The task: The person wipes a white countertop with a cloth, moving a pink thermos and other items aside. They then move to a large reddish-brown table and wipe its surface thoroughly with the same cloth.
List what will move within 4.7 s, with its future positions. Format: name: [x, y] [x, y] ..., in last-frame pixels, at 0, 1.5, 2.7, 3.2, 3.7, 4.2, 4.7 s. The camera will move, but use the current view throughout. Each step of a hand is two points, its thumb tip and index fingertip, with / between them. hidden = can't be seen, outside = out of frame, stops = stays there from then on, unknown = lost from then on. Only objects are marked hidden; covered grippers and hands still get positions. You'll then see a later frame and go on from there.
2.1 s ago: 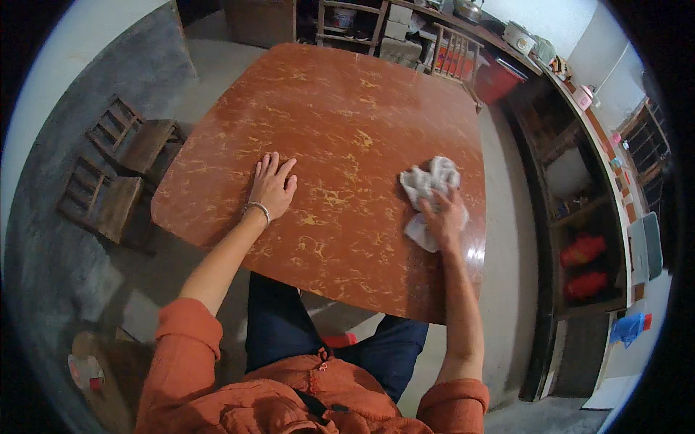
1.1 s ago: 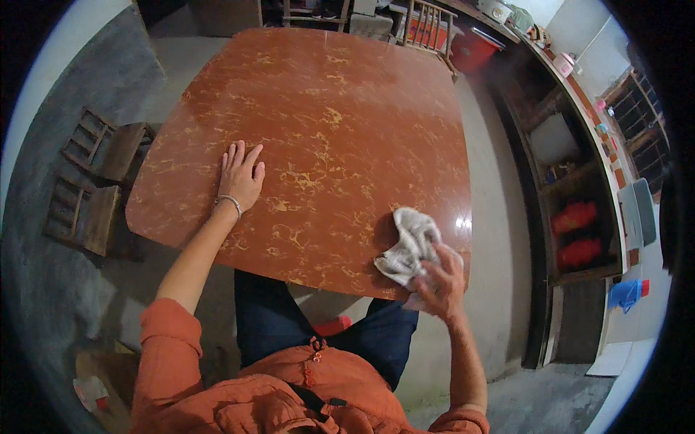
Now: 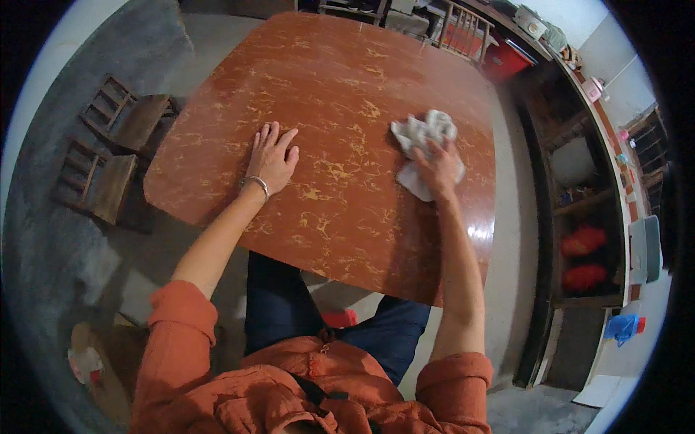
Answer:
white cleaning cloth: [428, 152] [347, 223] [373, 241] [163, 184] [204, 185] [315, 150] [184, 138]
left hand: [293, 148]/[291, 129] [307, 160]/[310, 141] [396, 260]/[402, 240] [186, 172]/[179, 162] [229, 187]/[225, 168] [345, 170]/[343, 146] [212, 123]/[201, 112]
right hand: [413, 154]/[426, 141] [466, 195]/[478, 183] [472, 193]/[485, 185] [470, 193]/[484, 185] [474, 198]/[488, 188] stops

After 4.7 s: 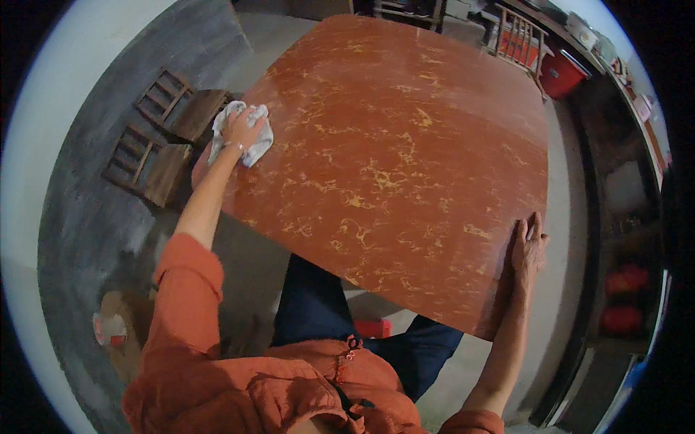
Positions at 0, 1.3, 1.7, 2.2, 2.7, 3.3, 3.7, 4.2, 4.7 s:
white cleaning cloth: [242, 132] [396, 110] [384, 235] [390, 139] [331, 193] [400, 240] [402, 238] [499, 200] [513, 254]
left hand: [271, 120]/[260, 109] [433, 125]/[430, 105] [391, 274]/[411, 257] [425, 154]/[423, 132] [357, 218]/[365, 196] [409, 270]/[425, 240] [342, 214]/[340, 185] [351, 222]/[350, 192] [346, 223]/[346, 195]
right hand: [525, 224]/[539, 216] [526, 225]/[539, 217] [527, 223]/[539, 215] [524, 220]/[537, 212] [525, 223]/[538, 215] [523, 220]/[539, 210] [384, 258]/[399, 235] [480, 199]/[495, 191] [506, 256]/[519, 245]

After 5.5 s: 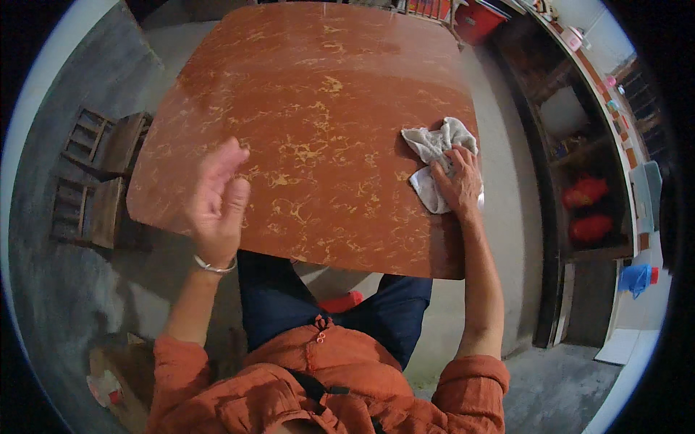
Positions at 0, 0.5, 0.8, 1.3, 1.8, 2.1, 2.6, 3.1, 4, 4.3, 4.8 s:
white cleaning cloth: [442, 162] [441, 159] [442, 160] [441, 158] [447, 163] [443, 161] [435, 200] [416, 143] [407, 158] stops
right hand: [436, 167]/[447, 155] [435, 165]/[447, 152] [435, 163]/[447, 150] [434, 162]/[446, 150] [435, 164]/[447, 153] [435, 164]/[446, 151] [427, 208]/[439, 193] [400, 144]/[412, 126] [389, 164]/[398, 145] stops

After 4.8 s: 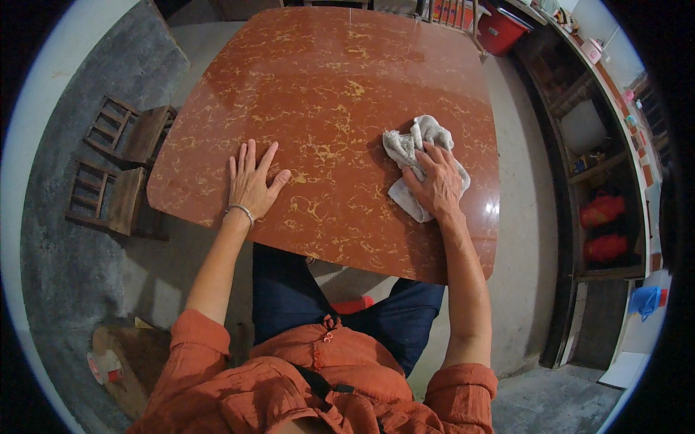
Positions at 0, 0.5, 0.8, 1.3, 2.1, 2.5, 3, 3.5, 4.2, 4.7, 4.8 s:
white cleaning cloth: [426, 166] [426, 167] [426, 168] [471, 195] [455, 136] [311, 163] [412, 145] [337, 173] [200, 178] [271, 211] [217, 199]
right hand: [409, 171]/[418, 152] [409, 171]/[418, 152] [410, 175]/[418, 157] [463, 202]/[474, 185] [442, 137]/[454, 127] [309, 181]/[305, 162] [398, 153]/[405, 139] [455, 156]/[463, 143] [463, 160]/[481, 149] stops

